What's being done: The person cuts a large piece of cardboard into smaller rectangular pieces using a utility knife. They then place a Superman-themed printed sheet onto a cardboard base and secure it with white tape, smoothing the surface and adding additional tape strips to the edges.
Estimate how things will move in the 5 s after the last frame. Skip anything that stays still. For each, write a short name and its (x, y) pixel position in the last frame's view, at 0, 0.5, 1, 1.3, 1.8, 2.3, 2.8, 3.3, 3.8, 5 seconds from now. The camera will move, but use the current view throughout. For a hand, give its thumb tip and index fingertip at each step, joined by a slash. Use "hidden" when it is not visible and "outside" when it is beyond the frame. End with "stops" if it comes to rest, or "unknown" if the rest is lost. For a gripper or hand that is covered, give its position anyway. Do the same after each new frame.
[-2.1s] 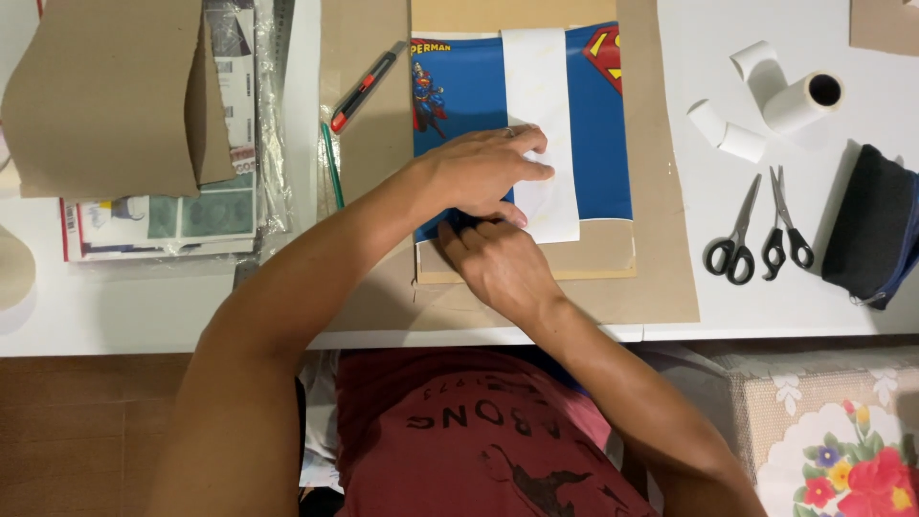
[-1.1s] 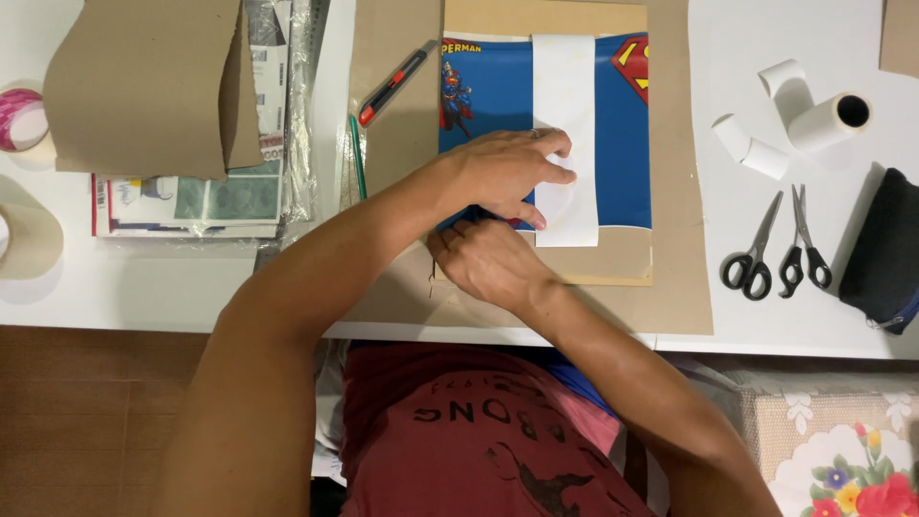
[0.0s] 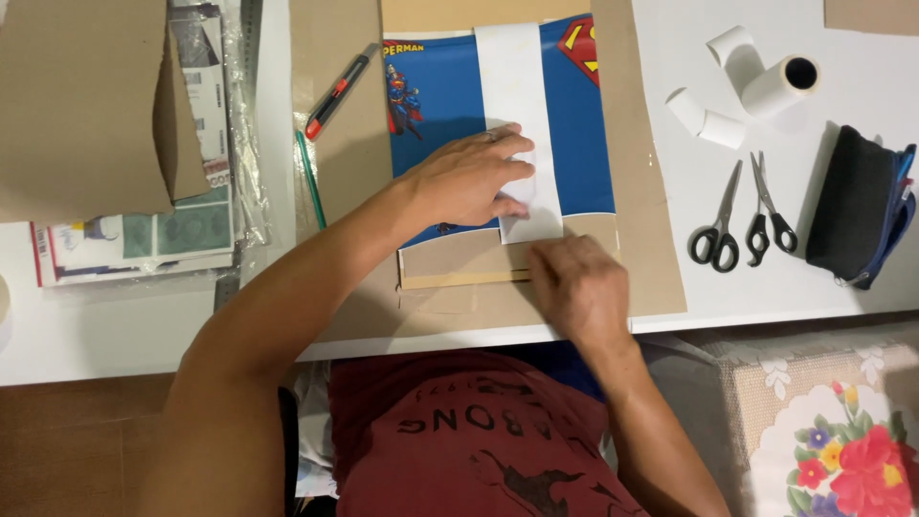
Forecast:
left hand: (523, 216)/(533, 178) (534, 214)/(545, 179) (532, 208)/(548, 160) (538, 125)/(532, 73) (562, 89)/(529, 37) (570, 80)/(522, 27) (577, 88)/(525, 28) (569, 87)/(531, 41) (553, 96)/(541, 39) (586, 90)/(533, 21)
right hand: (524, 256)/(528, 250) (534, 258)/(540, 233) (506, 283)/(524, 233) (509, 279)/(530, 235) (508, 278)/(528, 237) (507, 282)/(525, 238) (503, 289)/(524, 239) (502, 289)/(526, 240) (502, 288)/(523, 236) (506, 299)/(533, 239)

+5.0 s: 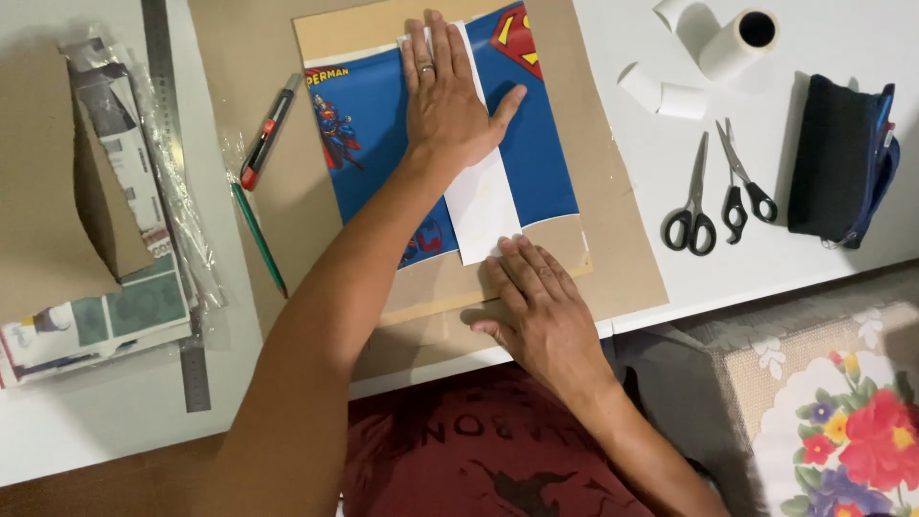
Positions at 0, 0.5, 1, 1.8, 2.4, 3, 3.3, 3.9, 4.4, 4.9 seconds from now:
left hand: (524, 86)/(456, 19) (522, 83)/(457, 19) (512, 81)/(450, 19) (516, 82)/(450, 18) (516, 84)/(450, 21) (523, 78)/(454, 10) (529, 117)/(478, 42) (512, 263)/(500, 215) (431, 259)/(408, 207) (258, 287)/(218, 258)
right hand: (472, 325)/(489, 259) (463, 319)/(492, 259) (452, 321)/(475, 242) (422, 316)/(468, 230) (442, 333)/(478, 257) (446, 341)/(481, 264) (496, 299)/(523, 249) (525, 223)/(529, 217) (577, 235)/(585, 217) (613, 234)/(626, 227)

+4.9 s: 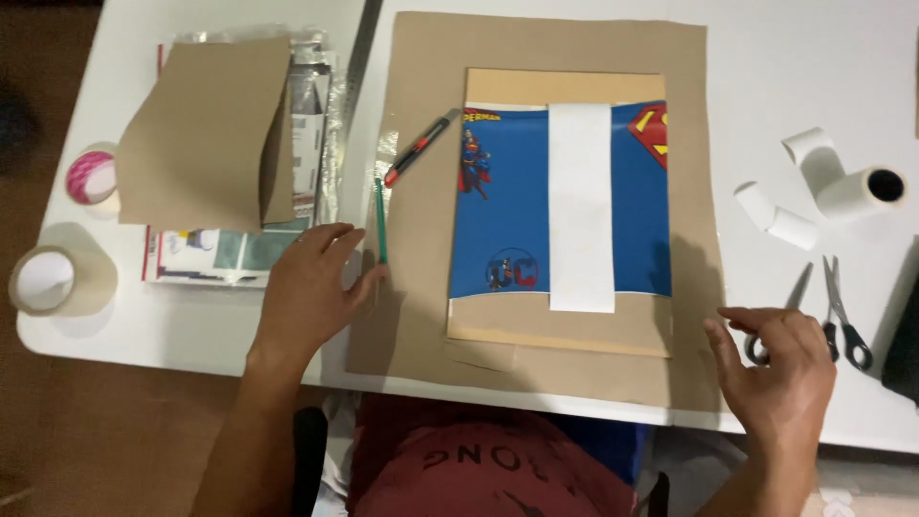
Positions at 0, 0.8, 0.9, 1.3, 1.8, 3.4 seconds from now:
masking tape roll with pink core: (96, 180) (96, 180) (96, 180) (96, 180) (96, 180) (519, 260)
left hand: (379, 264)/(360, 229) (296, 176)/(306, 153) (281, 184)/(287, 156) (336, 209)/(330, 181) (63, 166)/(56, 128) (478, 272)/(472, 274)
right hand: (709, 322)/(724, 319) (709, 362)/(722, 349) (713, 364)/(729, 351) (782, 318)/(802, 313) (745, 306)/(759, 298) (566, 303)/(598, 250)

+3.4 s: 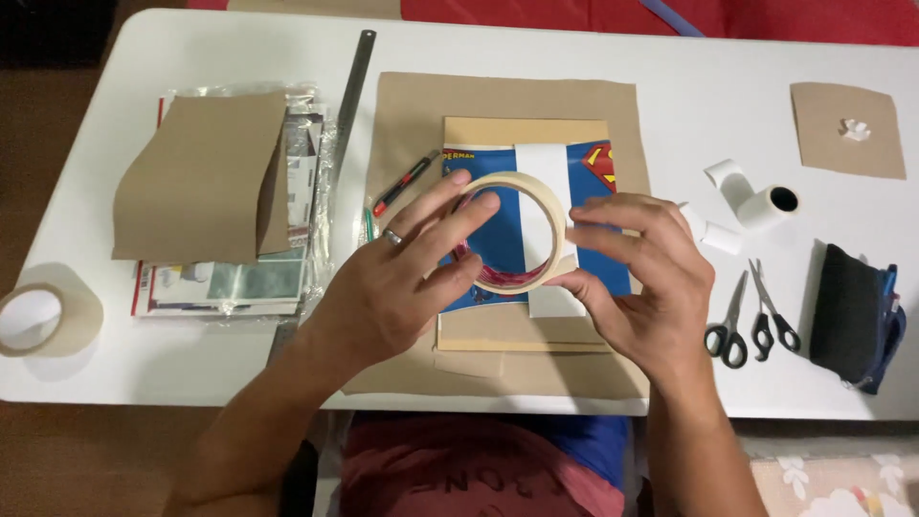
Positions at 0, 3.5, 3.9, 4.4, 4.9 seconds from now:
masking tape roll with pink core: (510, 233) (330, 193) stops
strip of masking tape: hidden (704, 386) (570, 112) (548, 123) (544, 135)
left hand: (475, 254)/(469, 260) (590, 376)/(617, 393) (539, 119)/(509, 94) (523, 130)/(500, 115) (514, 140)/(497, 124)

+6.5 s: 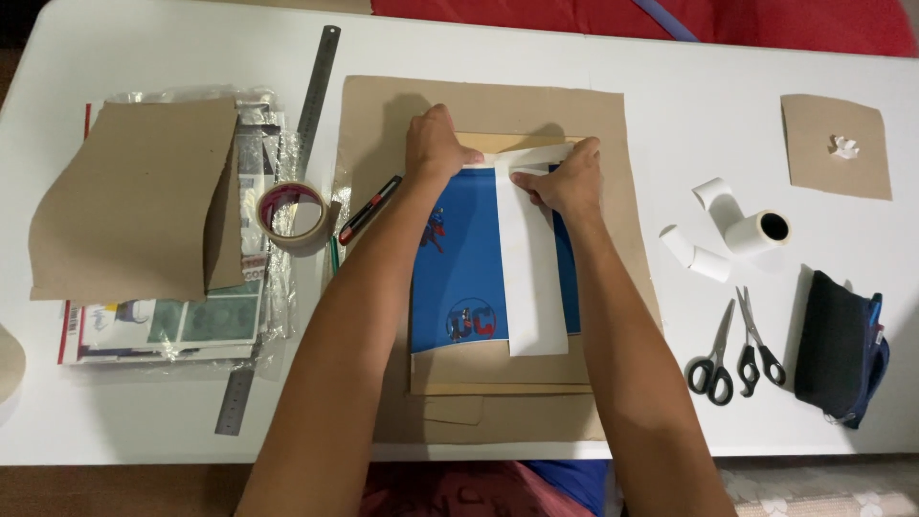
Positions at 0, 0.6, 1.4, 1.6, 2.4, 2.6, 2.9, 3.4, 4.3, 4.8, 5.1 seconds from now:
left hand: (480, 160)/(453, 135) (510, 180)/(513, 172) (510, 184)/(530, 165) (510, 180)/(529, 164) (513, 176)/(527, 163) (514, 175)/(528, 162) (515, 176)/(527, 162) (507, 184)/(522, 160) (501, 190)/(515, 164) (470, 174)/(499, 153) (539, 207)/(531, 169)
right hand: (505, 191)/(569, 158) (521, 184)/(578, 150) (542, 160)/(572, 153) (540, 161)/(571, 154) (555, 158)/(588, 155) (557, 156)/(581, 154) (537, 164)/(579, 149) (523, 159)/(590, 123) (613, 206)/(632, 202) (554, 328)/(564, 303) (500, 375)/(512, 322)

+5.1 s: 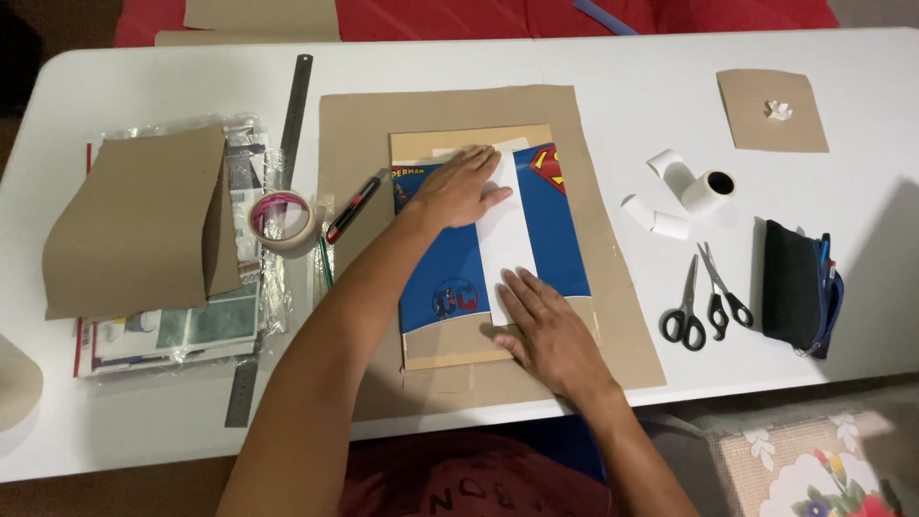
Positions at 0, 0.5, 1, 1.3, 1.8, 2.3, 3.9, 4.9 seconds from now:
masking tape roll with pink core: (283, 221) (283, 221) (283, 221) (283, 221) (283, 221) (296, 200) hidden (273, 244)
left hand: (509, 186)/(499, 155) (526, 208)/(507, 159) (536, 277)/(525, 229) (530, 318)/(532, 272) (496, 376)/(514, 349) (320, 230)/(312, 229) unknown
right hand: (489, 338)/(496, 290) (478, 380)/(501, 311) (484, 391)/(507, 326) (507, 381)/(521, 336) (523, 340)/(532, 326) (524, 320)/(528, 308) (732, 356)/(755, 365) unknown

